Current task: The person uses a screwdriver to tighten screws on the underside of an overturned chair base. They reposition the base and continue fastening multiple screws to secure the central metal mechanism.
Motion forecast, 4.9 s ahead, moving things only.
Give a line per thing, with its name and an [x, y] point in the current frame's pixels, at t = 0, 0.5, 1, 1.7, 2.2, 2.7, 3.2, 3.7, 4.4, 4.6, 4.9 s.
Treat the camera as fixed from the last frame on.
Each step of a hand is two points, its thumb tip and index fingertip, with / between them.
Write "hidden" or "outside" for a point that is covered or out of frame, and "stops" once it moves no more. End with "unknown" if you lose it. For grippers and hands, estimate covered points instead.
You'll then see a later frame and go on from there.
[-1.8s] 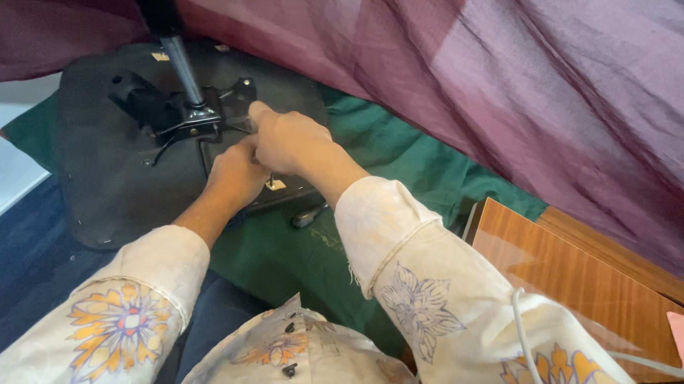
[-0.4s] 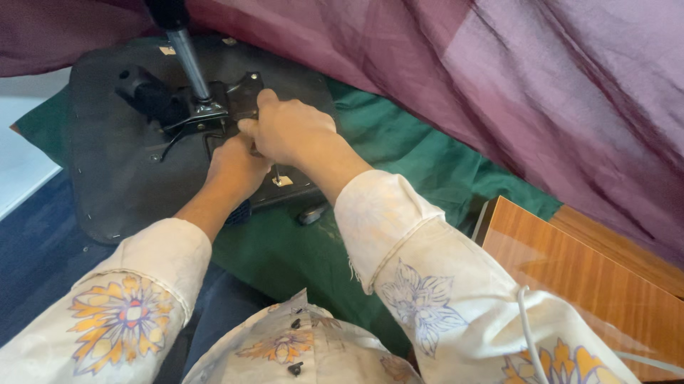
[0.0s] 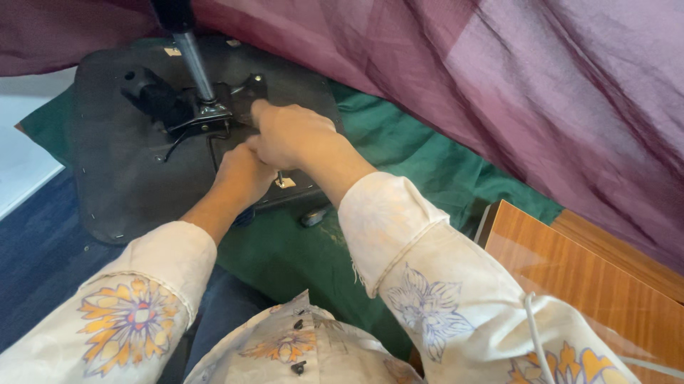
black-handled screwdriver: [261, 148] [264, 149] [261, 147] [269, 153] [274, 158] [273, 158] [264, 154] stops
left hand: [278, 158]/[268, 155] [282, 161]/[274, 150] [282, 160]/[268, 153] [289, 163]/[272, 163] [296, 160]/[275, 160] [292, 161]/[276, 159] [287, 158]/[272, 148] [283, 157]/[271, 142] [281, 162]/[274, 141] [276, 157]/[267, 149] [281, 156]/[274, 135]
right hand: [255, 143]/[266, 125] [256, 150]/[269, 131] [267, 153]/[260, 137] [272, 161]/[262, 140] [270, 143]/[281, 126] [258, 140]/[274, 121] [253, 140]/[269, 118] [262, 146]/[264, 130] [266, 155]/[262, 140] [250, 140]/[265, 126] [261, 147]/[269, 126]

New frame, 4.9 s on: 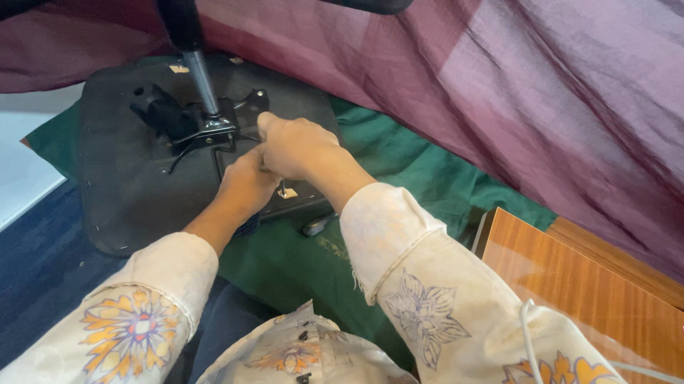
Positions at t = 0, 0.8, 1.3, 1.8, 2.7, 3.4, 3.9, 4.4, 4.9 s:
black-handled screwdriver: [264, 162] [264, 164] [263, 161] hidden hidden hidden [271, 127] stops
left hand: [283, 168]/[276, 148] [289, 170]/[275, 151] [285, 167]/[275, 150] [285, 180]/[281, 154] [288, 177]/[282, 146] [296, 174]/[291, 153] [294, 176]/[286, 148] [292, 186]/[277, 149] [301, 188]/[294, 155]
right hand: [264, 160]/[271, 139] [271, 162]/[266, 153] [263, 158]/[268, 133] [272, 143]/[274, 117] [271, 135]/[269, 123] [262, 138]/[276, 115] [263, 137]/[265, 109] [268, 137]/[264, 112] [265, 136]/[260, 122]

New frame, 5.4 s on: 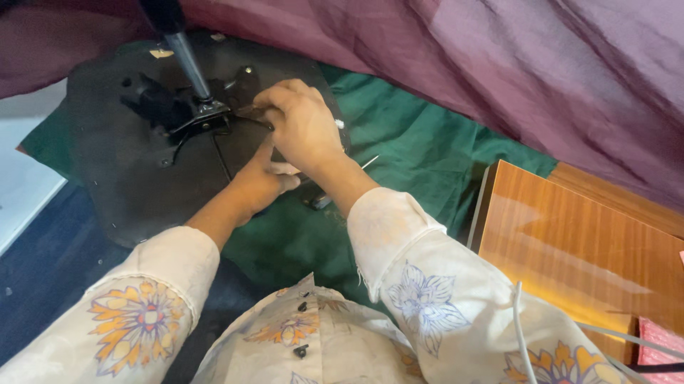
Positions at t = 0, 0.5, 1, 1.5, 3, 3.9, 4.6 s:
left hand: [295, 182]/[272, 130] [291, 182]/[276, 137] [278, 183]/[262, 145] [285, 185]/[272, 143] [288, 175]/[271, 136] [285, 145]/[276, 134] [284, 147]/[279, 146]
right hand: [272, 115]/[261, 98] [259, 120]/[251, 105] [264, 119]/[244, 100] [268, 114]/[258, 94] [266, 120]/[264, 96] [261, 124]/[258, 107] [263, 126]/[260, 109]

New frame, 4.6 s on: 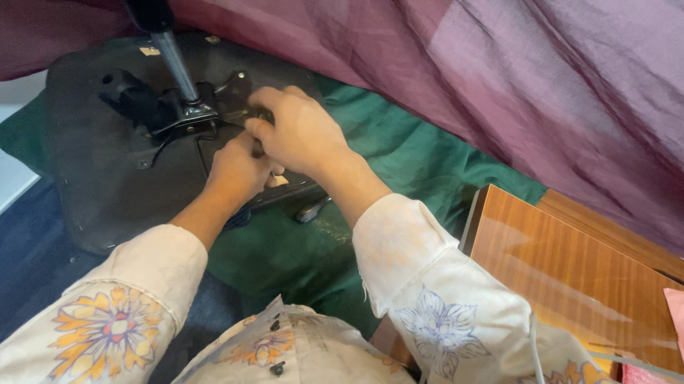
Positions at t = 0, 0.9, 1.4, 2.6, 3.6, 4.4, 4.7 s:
black-handled screwdriver: [261, 132] [259, 137] [260, 134] [267, 138] [273, 136] [270, 143] [273, 143]
left hand: [278, 147]/[272, 146] [273, 163]/[268, 150] [272, 166]/[269, 157] [287, 164]/[275, 148] [283, 161]/[273, 147] [286, 162]/[270, 158] [289, 163]/[277, 141]
right hand: [258, 125]/[257, 107] [258, 137]/[249, 108] [255, 131]/[259, 108] [274, 144]/[259, 130] [264, 127]/[268, 107] [258, 132]/[266, 104] [268, 127]/[276, 101]

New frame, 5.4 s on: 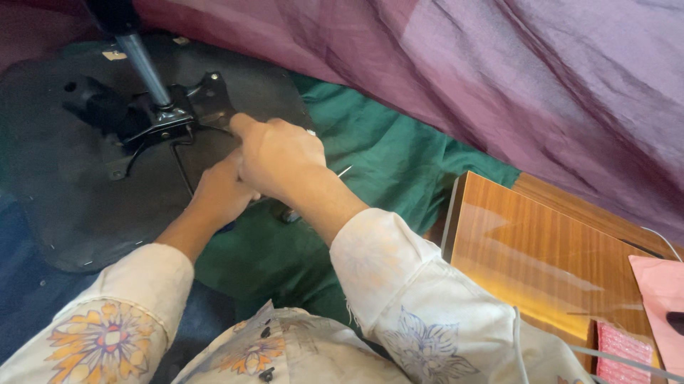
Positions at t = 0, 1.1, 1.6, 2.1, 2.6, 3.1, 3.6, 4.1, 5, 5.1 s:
black-handled screwdriver: [240, 169] hidden [244, 156] [246, 143] [246, 140] [245, 143] [244, 146] [244, 149] [252, 159] [252, 161]
left hand: [257, 183]/[254, 147] [264, 164]/[256, 148] [267, 162]/[254, 138] [267, 155]/[255, 142] [268, 165]/[256, 160] [262, 161]/[247, 162] [264, 165]/[248, 158] [267, 162]/[258, 153] [265, 166]/[254, 158] [271, 162]/[259, 150]
right hand: [240, 164]/[245, 140] [242, 167]/[239, 148] [248, 158]/[243, 136] [239, 145]/[255, 129] [236, 142]/[259, 128] [232, 143]/[250, 128] [227, 135]/[252, 123] [237, 147]/[250, 127] [239, 136]/[263, 129] [242, 134]/[264, 126]

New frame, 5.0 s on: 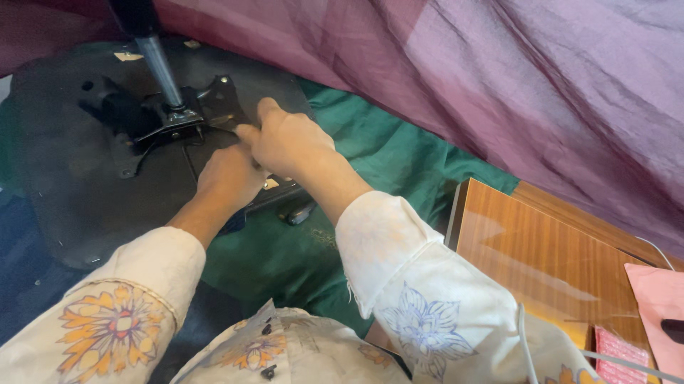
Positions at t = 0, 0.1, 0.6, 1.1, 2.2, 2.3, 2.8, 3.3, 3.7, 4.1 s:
left hand: [268, 166]/[258, 158] [275, 162]/[263, 150] [263, 163]/[252, 158] [260, 166]/[253, 152] [271, 158]/[258, 138] [270, 160]/[255, 136] [274, 161]/[262, 139] [274, 166]/[265, 148] [271, 165]/[258, 153] [263, 161]/[253, 150]
right hand: [246, 133]/[269, 129] [249, 132]/[270, 125] [238, 134]/[263, 119] [243, 146]/[248, 135] [247, 139]/[250, 128] [248, 147]/[247, 137] [256, 158]/[256, 140] [248, 153]/[255, 137] [248, 144]/[272, 133] [239, 150]/[255, 129]

